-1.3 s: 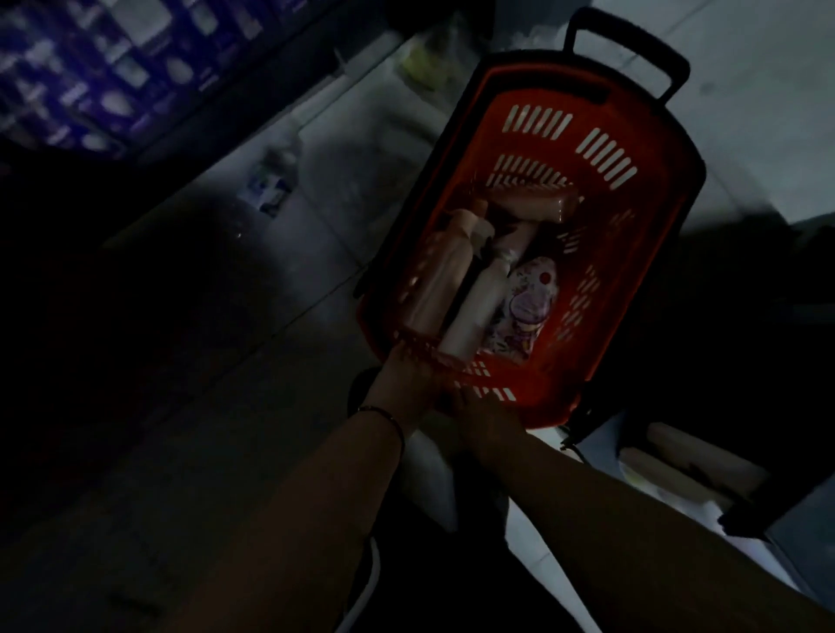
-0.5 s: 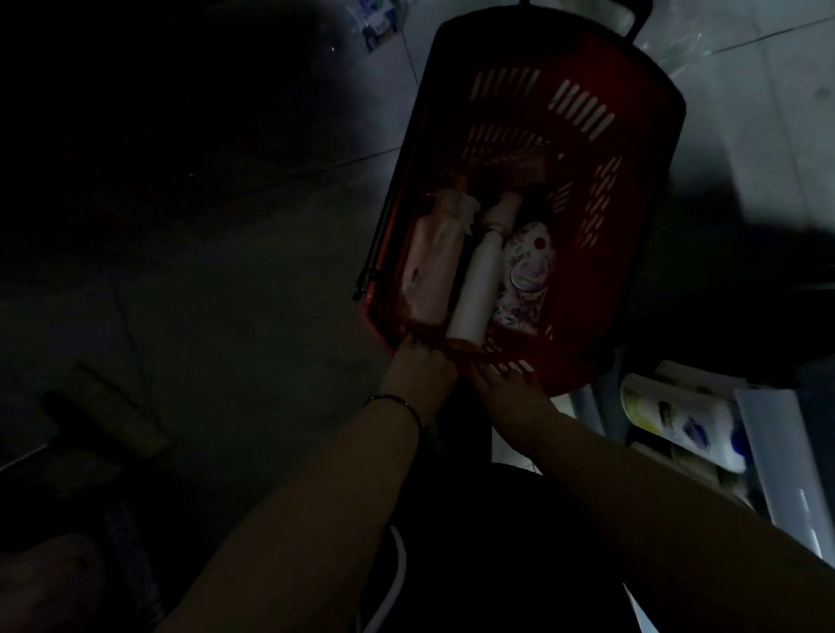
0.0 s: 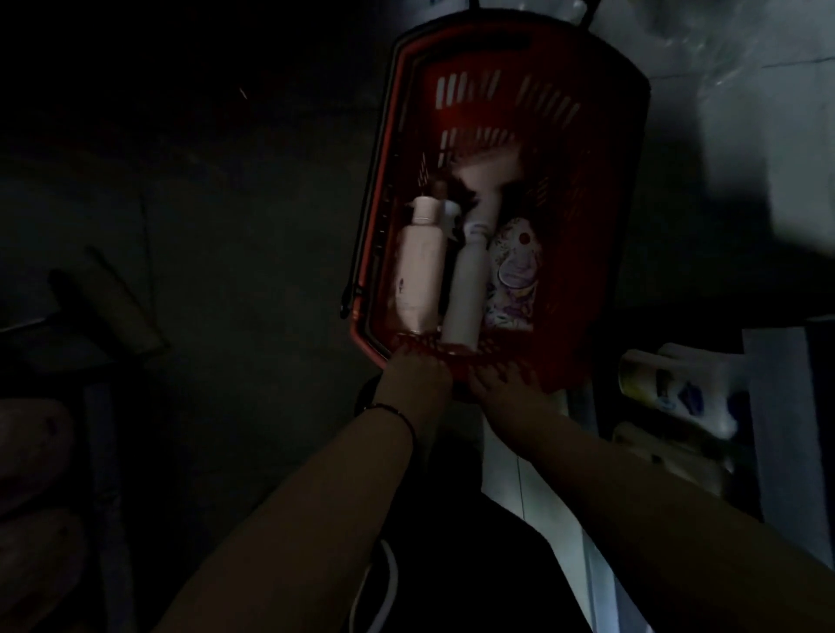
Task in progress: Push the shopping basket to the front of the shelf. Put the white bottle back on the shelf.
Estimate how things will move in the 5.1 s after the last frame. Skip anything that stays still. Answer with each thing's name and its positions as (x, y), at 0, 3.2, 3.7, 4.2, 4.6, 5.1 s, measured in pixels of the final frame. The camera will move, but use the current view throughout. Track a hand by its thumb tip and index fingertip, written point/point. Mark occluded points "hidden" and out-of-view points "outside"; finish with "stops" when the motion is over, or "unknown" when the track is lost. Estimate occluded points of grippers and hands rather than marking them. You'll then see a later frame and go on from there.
red shopping basket: (496, 209) outside outside stops
white pump bottle with red flower label: (466, 294) outside (515, 583) (515, 583) outside outside
pink pump bottle: (419, 271) outside outside stops
pink pump bottle: (488, 170) (538, 575) (557, 572) stops
floral patterned bottle with purple pump: (514, 274) outside outside stops
left hand: (424, 412)/(426, 399) outside unknown

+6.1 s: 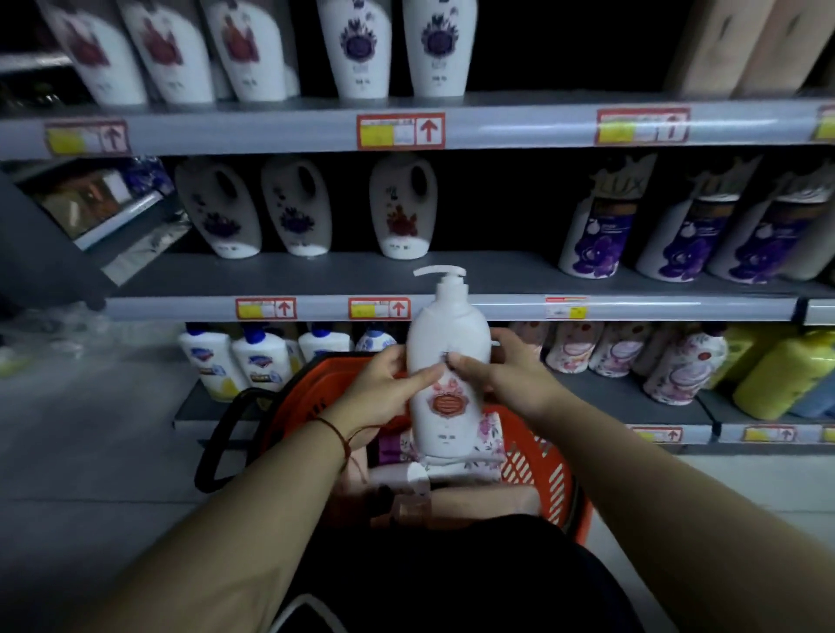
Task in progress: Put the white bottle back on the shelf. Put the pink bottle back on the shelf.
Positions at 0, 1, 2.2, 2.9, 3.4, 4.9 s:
white pump bottle with red flower label: (449, 372) (640, 420) (477, 329) (372, 248) (343, 44) (354, 10)
left hand: (441, 369)/(434, 354) (656, 404)/(634, 386) (470, 310)/(462, 293) (352, 224)/(334, 214) (318, 12)/(302, 1) (385, 373)/(381, 355)
right hand: (445, 360)/(465, 339) (653, 396)/(657, 397) (473, 307)/(486, 319) (360, 225)/(382, 222) (329, 61)/(367, 13) (415, 366)/(408, 328)

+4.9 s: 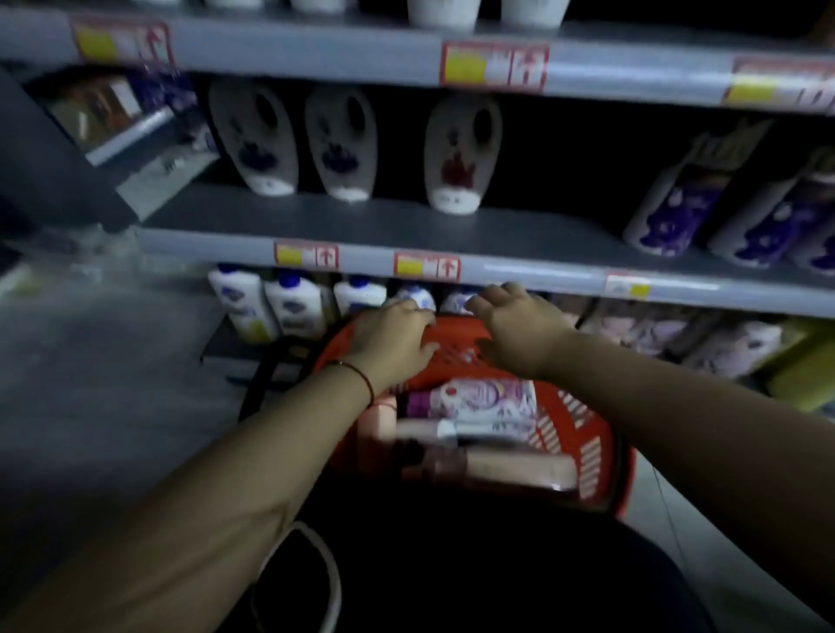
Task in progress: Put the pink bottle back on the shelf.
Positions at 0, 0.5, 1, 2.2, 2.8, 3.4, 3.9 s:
pink pump bottle: (509, 469) (513, 467) (502, 449) (777, 45) outside outside outside
left hand: (441, 340)/(435, 321) (445, 476)/(445, 469) (458, 431)/(454, 415) (792, 78)/(748, 10) outside outside (635, 95)/(646, 74)
right hand: (476, 337)/(468, 296) (510, 466)/(486, 428) (491, 466)/(500, 429) (767, 123)/(834, 18) outside outside (670, 103)/(676, 61)

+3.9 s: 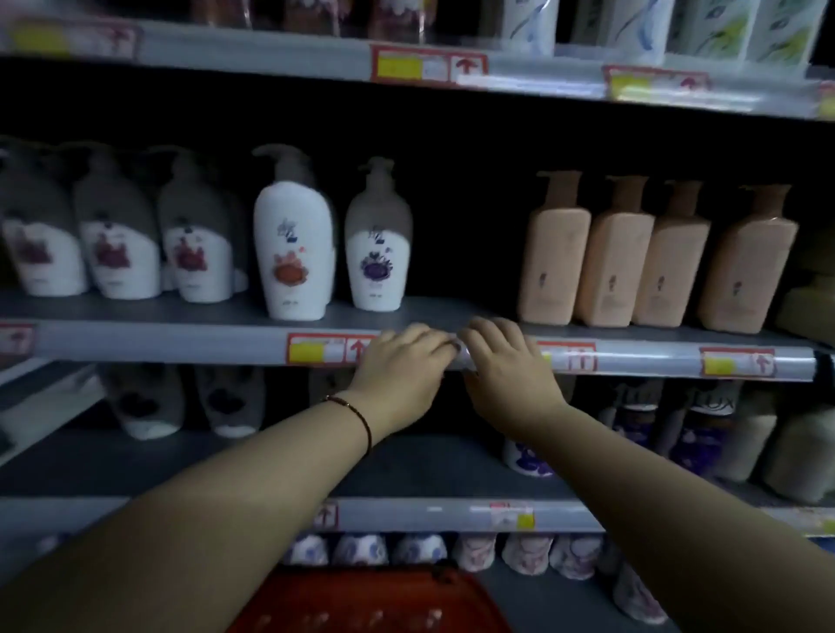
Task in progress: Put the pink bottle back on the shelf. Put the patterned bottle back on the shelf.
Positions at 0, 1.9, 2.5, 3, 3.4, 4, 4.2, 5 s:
pink pump bottle: hidden outside (206, 630) (388, 322) (499, 236) (488, 255) (484, 252) hidden
left hand: (436, 378)/(447, 358) outside (260, 597)/(262, 556) (391, 336)/(384, 284) (481, 257)/(464, 213) (481, 288)/(455, 247) (474, 306)/(459, 248) outside
right hand: (469, 379)/(468, 347) outside outside/(297, 590) (417, 378)/(429, 348) (495, 288)/(498, 259) (492, 292)/(504, 290) (493, 298)/(509, 278) outside/(385, 625)

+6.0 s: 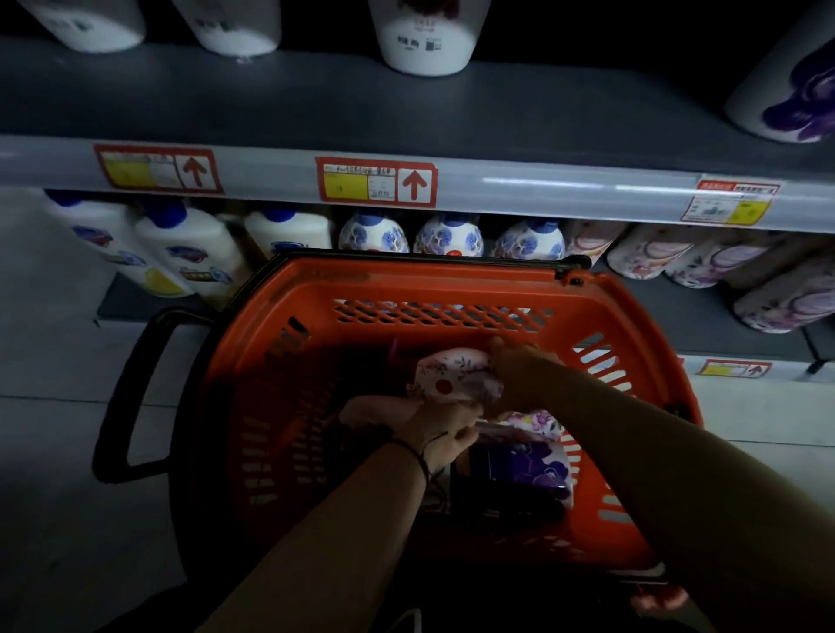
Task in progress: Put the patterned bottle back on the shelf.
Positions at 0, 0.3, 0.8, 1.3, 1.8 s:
floral patterned bottle with purple pump: (467, 381) (478, 375) (470, 326) outside outside
left hand: (468, 414)/(461, 402) (491, 416)/(483, 397) (447, 330)/(416, 256) outside/(788, 279) outside
right hand: (488, 417)/(487, 346) (484, 414)/(488, 325) (432, 409)/(512, 273) (831, 459)/(826, 346) outside

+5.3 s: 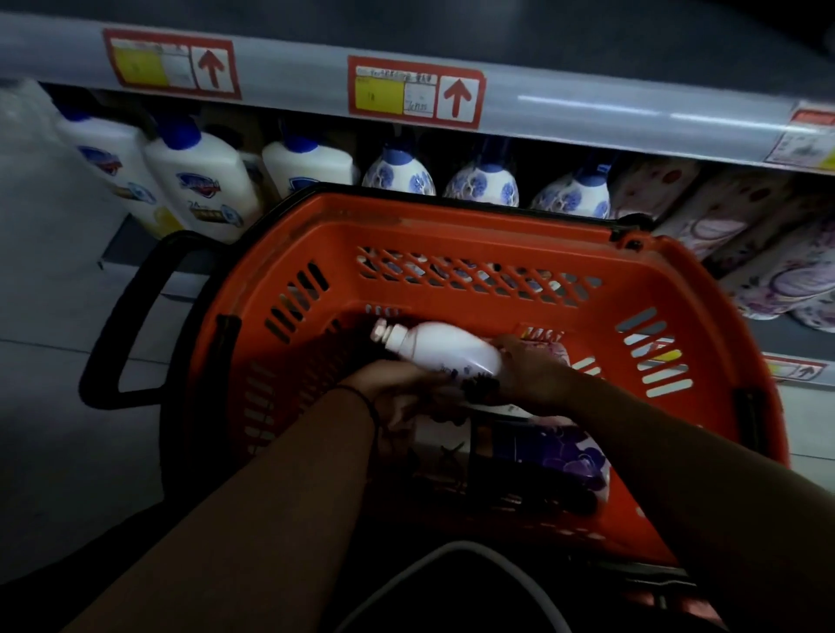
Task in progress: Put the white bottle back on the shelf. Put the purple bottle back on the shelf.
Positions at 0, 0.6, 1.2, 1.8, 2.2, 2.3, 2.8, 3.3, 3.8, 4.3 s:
white pump bottle with purple flower label: (457, 359) (560, 193) hidden hidden hidden hidden hidden hidden hidden hidden
purple Lux bottle: (522, 463) (522, 463) (522, 463) (522, 463) (522, 463) (522, 463) (522, 463) (522, 463) (484, 456) (525, 422)
left hand: (447, 376)/(439, 377) (484, 234)/(469, 96) unknown
right hand: (470, 394)/(483, 348) (548, 313)/(579, 211) unknown

